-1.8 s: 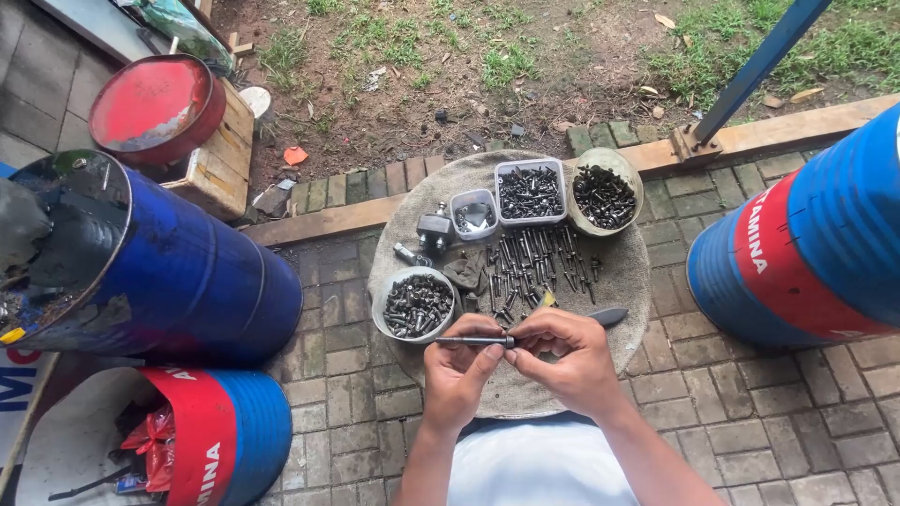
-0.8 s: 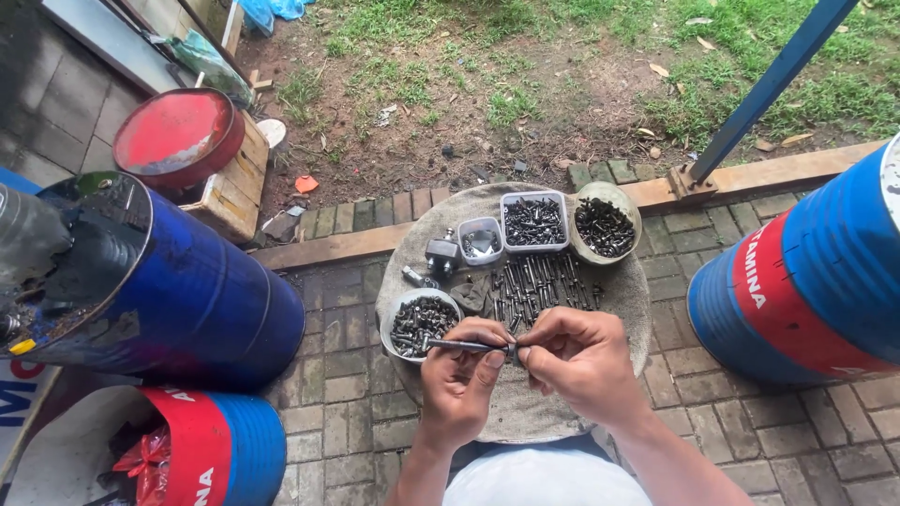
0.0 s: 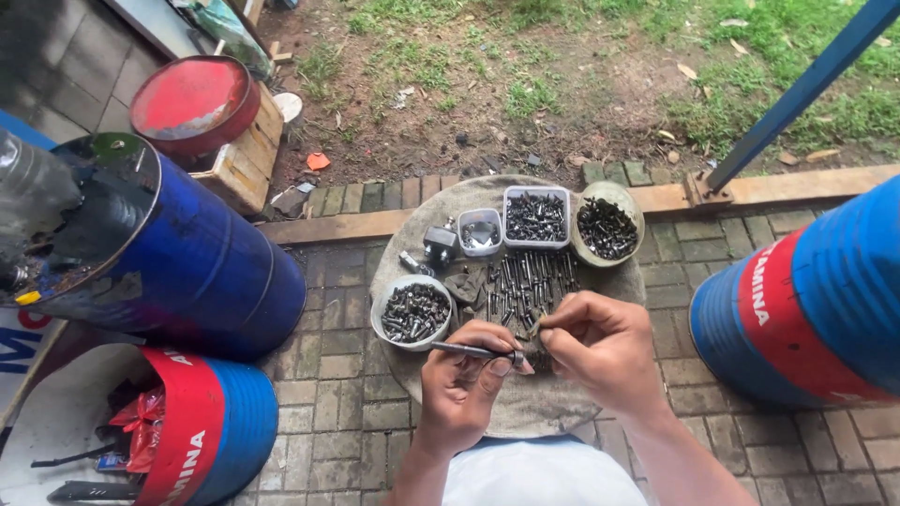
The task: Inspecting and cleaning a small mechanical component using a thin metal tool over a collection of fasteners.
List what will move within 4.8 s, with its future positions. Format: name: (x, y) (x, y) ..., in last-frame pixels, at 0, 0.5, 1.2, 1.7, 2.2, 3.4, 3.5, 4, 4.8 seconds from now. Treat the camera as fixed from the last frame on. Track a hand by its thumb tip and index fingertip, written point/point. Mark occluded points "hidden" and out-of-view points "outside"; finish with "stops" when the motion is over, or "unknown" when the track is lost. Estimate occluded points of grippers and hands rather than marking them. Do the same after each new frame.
long dark metal bolt: (477, 353) (519, 351) (518, 338) (527, 329) (531, 327) (537, 340) (539, 340) (543, 350) (552, 356)
small scrap of sandpaper: (536, 329) (566, 352) (558, 347) hidden hidden (561, 369) (562, 371) (565, 374) (572, 381)
left hand: (510, 366)/(505, 350) (552, 362)/(549, 346) (540, 359)/(503, 285) (544, 351)/(504, 277) (564, 360)/(514, 277) (559, 390)/(524, 290) (559, 394)/(527, 289) (563, 404)/(537, 300) (578, 418)/(537, 307)
right hand: (549, 337)/(548, 333) (575, 363)/(582, 358) (571, 355)/(571, 345) (553, 353)/(551, 348) (550, 341)/(543, 339) (567, 376)/(567, 368) (570, 380)/(569, 369) (578, 393)/(564, 384) (580, 386)/(579, 373)

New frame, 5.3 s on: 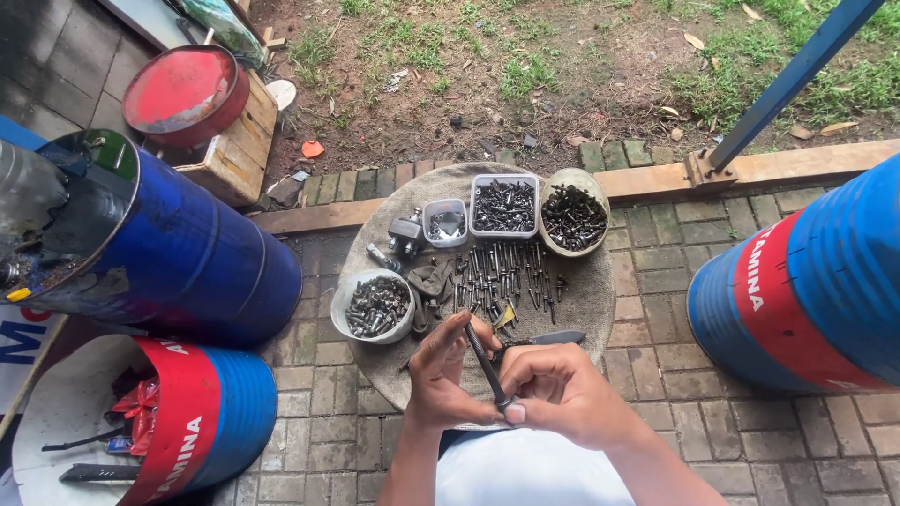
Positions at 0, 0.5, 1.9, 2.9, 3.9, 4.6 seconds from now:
long dark metal bolt: (487, 368) (484, 360) (482, 363) (464, 360) stops
small scrap of sandpaper: (514, 387) (519, 384) (509, 386) (523, 363) (507, 362) (511, 359)
left hand: (509, 417)/(466, 318) (505, 408)/(472, 305) (509, 394)/(451, 329) (499, 374)/(493, 353) (496, 371)/(489, 354) (500, 371)/(496, 357)
right hand: (509, 415)/(508, 404) (520, 399)/(518, 359) (512, 401)/(506, 385) (533, 373)/(521, 356) (513, 371)/(515, 360) (518, 365)/(527, 364)

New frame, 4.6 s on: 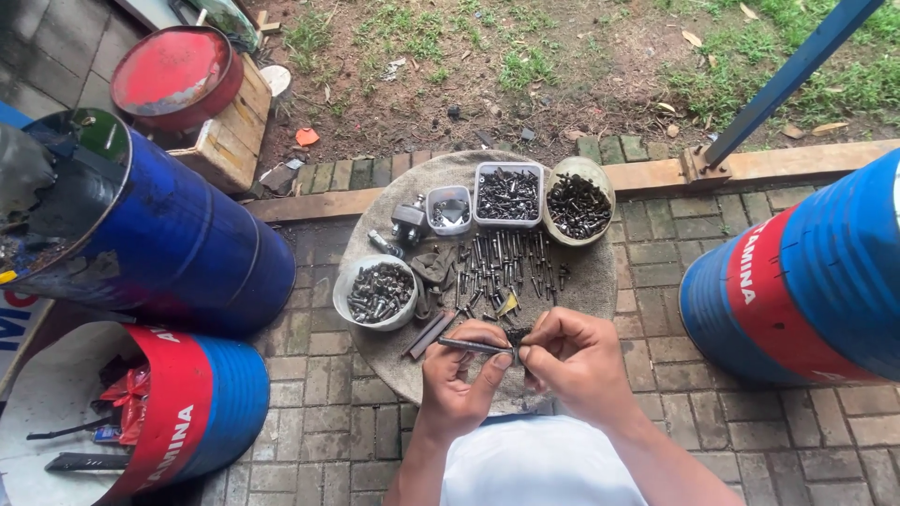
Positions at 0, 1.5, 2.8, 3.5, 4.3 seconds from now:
right hand: (524, 356)/(533, 355) (526, 355)/(535, 359) (528, 354)/(539, 358) (538, 351)/(551, 352) (528, 359)/(544, 358)

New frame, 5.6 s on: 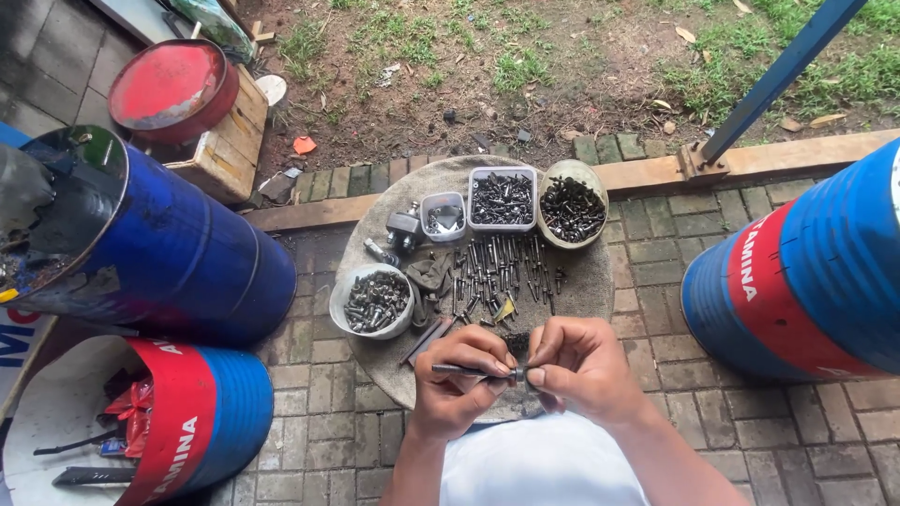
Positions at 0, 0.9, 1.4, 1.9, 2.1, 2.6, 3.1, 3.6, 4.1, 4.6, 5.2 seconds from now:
long dark metal bolt: (477, 372) (484, 359) (507, 366) (502, 358) (501, 363) (504, 364) (507, 368) stops
small scrap of sandpaper: (522, 374) (522, 368) (514, 359) (522, 357) (518, 356) (521, 360) (530, 368) (530, 367) (531, 369) (530, 367) (527, 362)
left hand: (504, 388)/(502, 373) (490, 371)/(491, 351) (508, 382)/(511, 364) (511, 370)/(509, 355) (516, 373)/(514, 360) (518, 375)/(516, 362) (515, 379)/(517, 367) (520, 381)/(527, 371) (519, 383)/(526, 380) (516, 381)/(521, 378) (526, 383)/(524, 368)
right hand: (533, 378)/(548, 370) (531, 372)/(539, 365) (520, 366)/(528, 361) (528, 363)/(539, 359) (526, 361)/(542, 358) (529, 369)/(548, 366) (535, 379)/(555, 371) (535, 376)/(558, 369) (538, 379)/(556, 374) (537, 377)/(557, 368) (535, 377)/(554, 375)

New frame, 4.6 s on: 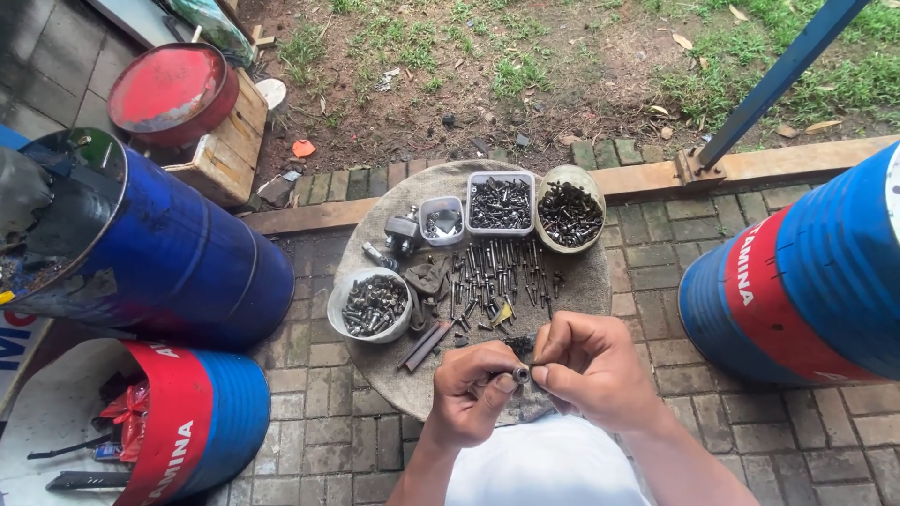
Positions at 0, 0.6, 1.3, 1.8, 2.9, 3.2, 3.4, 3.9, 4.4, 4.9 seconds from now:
long dark metal bolt: (513, 374) (513, 372) (512, 362) (511, 366) (512, 364) (513, 361) (489, 347) (498, 354) (502, 344) (494, 336)
small scrap of sandpaper: (532, 368) (529, 363) (527, 358) (527, 362) (528, 361) (530, 350) (544, 344) (524, 349) (511, 336) (500, 334)
left hand: (518, 382)/(523, 379) (528, 384)/(526, 369) (522, 372)/(514, 358) (525, 375)/(514, 361) (522, 374)/(513, 360) (524, 373)/(516, 358) (499, 359)/(499, 346) (482, 360)/(488, 349) (499, 348)/(499, 341) (492, 343)/(491, 338)
right hand: (539, 378)/(559, 368) (537, 378)/(556, 376) (535, 365)/(554, 365) (534, 372)/(552, 372) (534, 371)/(553, 368) (535, 359)/(552, 358) (547, 344)/(558, 343) (531, 361)/(528, 355) (524, 345)/(517, 332) (507, 340)/(500, 328)

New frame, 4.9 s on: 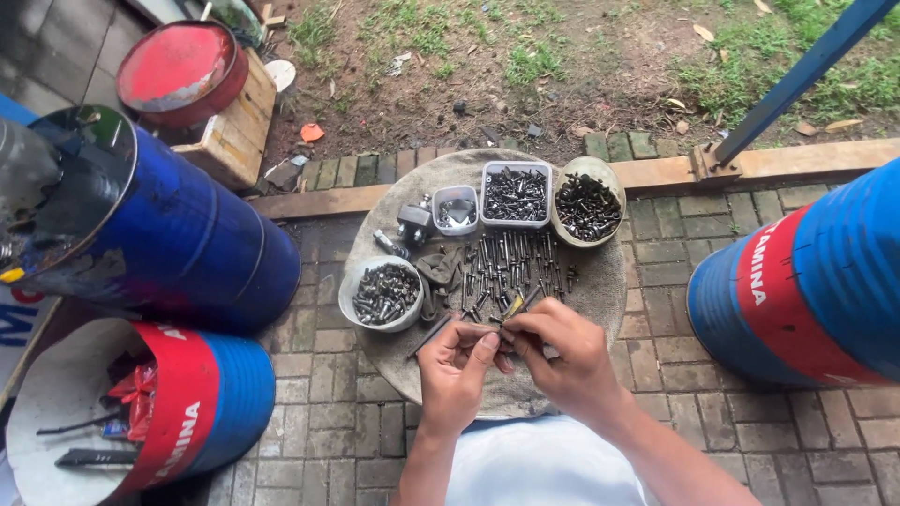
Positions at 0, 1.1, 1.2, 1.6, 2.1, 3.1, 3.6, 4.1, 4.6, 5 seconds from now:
long dark metal bolt: (499, 336) (459, 318) (457, 335) (443, 353) (431, 355) (435, 374) (428, 369) (431, 365) (437, 364) (443, 363)
left hand: (497, 343)/(497, 337) (437, 339)/(449, 315) (423, 384)/(442, 301) (431, 408)/(449, 308) (430, 407)/(445, 307) (425, 429)/(456, 325) (424, 427)/(439, 320) (425, 424)/(448, 323) (423, 419)/(458, 326) (433, 415)/(462, 314)
right hand: (513, 340)/(507, 329) (481, 305)/(484, 293) (478, 317)/(481, 304) (461, 342)/(467, 331) (442, 374)/(446, 366) (451, 386)/(458, 371) (439, 384)/(436, 374) (440, 383)/(431, 376) (440, 397)/(430, 386) (456, 363)/(449, 351)

